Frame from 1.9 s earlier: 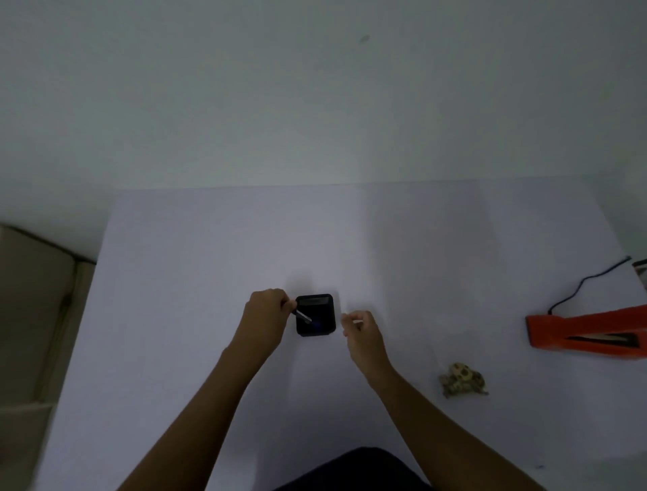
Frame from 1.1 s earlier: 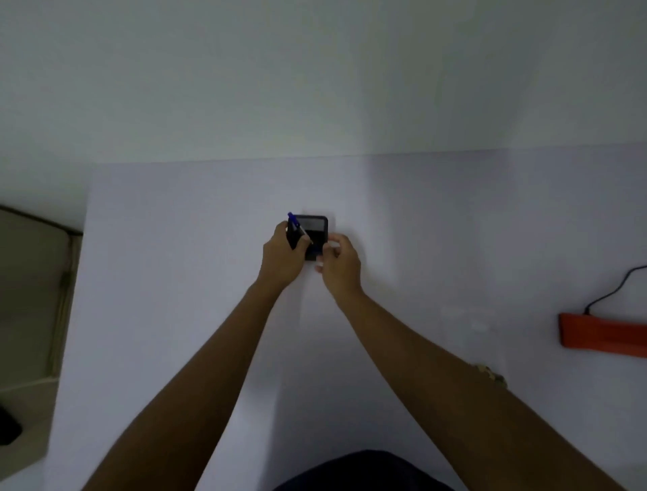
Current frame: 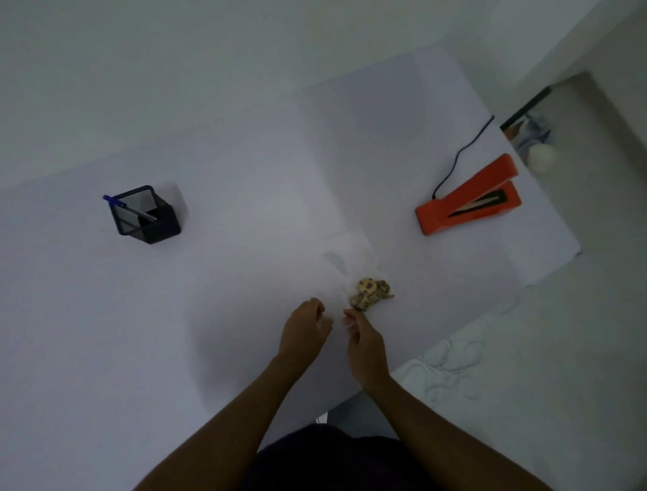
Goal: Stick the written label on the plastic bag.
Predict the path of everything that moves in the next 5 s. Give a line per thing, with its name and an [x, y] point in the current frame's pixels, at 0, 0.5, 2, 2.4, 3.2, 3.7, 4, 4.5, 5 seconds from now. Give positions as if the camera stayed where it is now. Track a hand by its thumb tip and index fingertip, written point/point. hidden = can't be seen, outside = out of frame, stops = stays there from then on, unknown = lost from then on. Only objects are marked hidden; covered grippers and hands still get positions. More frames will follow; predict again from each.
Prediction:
left hand: [329, 319]/[323, 317] [339, 320]/[328, 318] [316, 326]/[310, 325] [309, 327]/[300, 339] [301, 328]/[299, 330] [299, 326]/[300, 331] [295, 320]/[296, 327] [289, 304]/[292, 304] [291, 292]/[296, 285]
right hand: [357, 330]/[347, 311] [358, 336]/[349, 312] [342, 334]/[335, 314] [325, 332]/[319, 316] [326, 330]/[318, 316] [324, 330]/[315, 315] [321, 329]/[313, 313] [311, 323]/[302, 320] [306, 290]/[301, 300]

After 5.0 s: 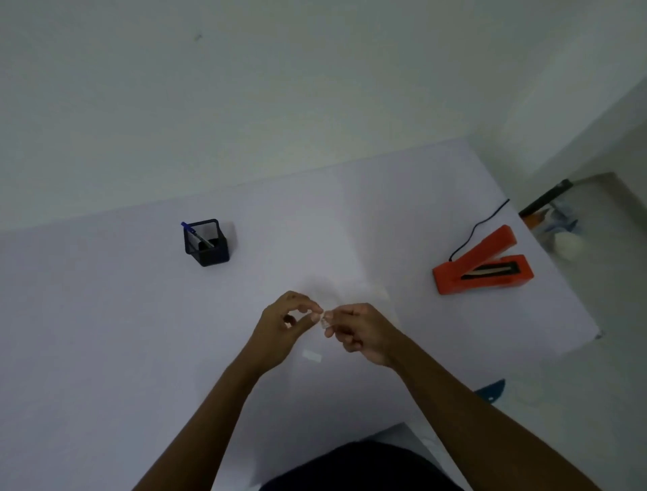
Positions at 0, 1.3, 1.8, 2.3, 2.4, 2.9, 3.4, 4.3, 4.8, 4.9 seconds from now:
small written label: [323, 318] [367, 311] [369, 312] stops
left hand: [315, 312]/[320, 308] [357, 309]/[360, 319] [361, 310]/[361, 320] [366, 308]/[358, 309] [365, 309]/[357, 308] [365, 309]/[354, 306] [366, 312]/[354, 309] [363, 314]/[355, 312] [352, 322]/[343, 326] [357, 329]/[353, 340]
right hand: [327, 314]/[321, 323] [372, 311]/[373, 312] [374, 310]/[379, 315] [374, 309]/[380, 315] [373, 310]/[380, 315] [377, 310]/[385, 308] [373, 309]/[383, 302] [382, 305]/[387, 298] [398, 319]/[402, 322] [393, 327]/[395, 328]

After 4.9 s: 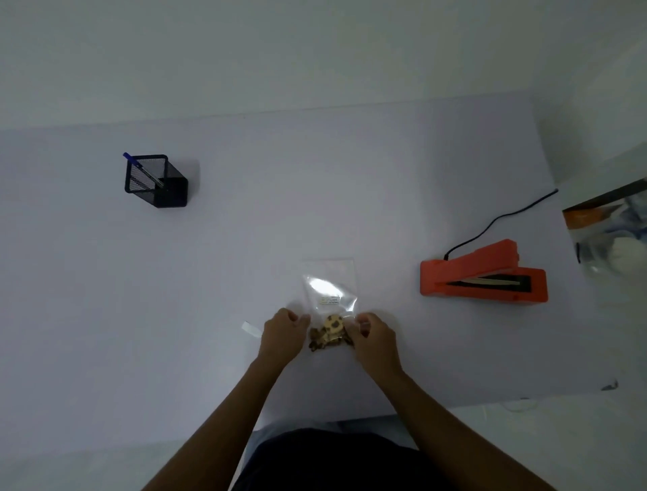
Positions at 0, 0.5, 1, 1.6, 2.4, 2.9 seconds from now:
small written label: [330, 301] [313, 219] [308, 204] stops
clear plastic bag of snacks: [331, 306] [316, 222] [309, 208] stops
orange heat sealer: [483, 276] [483, 276] [483, 276] [483, 276] [484, 235] [475, 175]
left hand: [306, 314]/[298, 325] [297, 245]/[287, 239] [294, 227]/[280, 223] [406, 276]/[399, 289] [468, 230]/[443, 231] [472, 158]/[434, 173]
right hand: [349, 321]/[353, 321] [327, 246]/[331, 244] [326, 233]/[333, 219] [432, 314]/[430, 305] [516, 279]/[527, 249] [518, 217]/[518, 188]

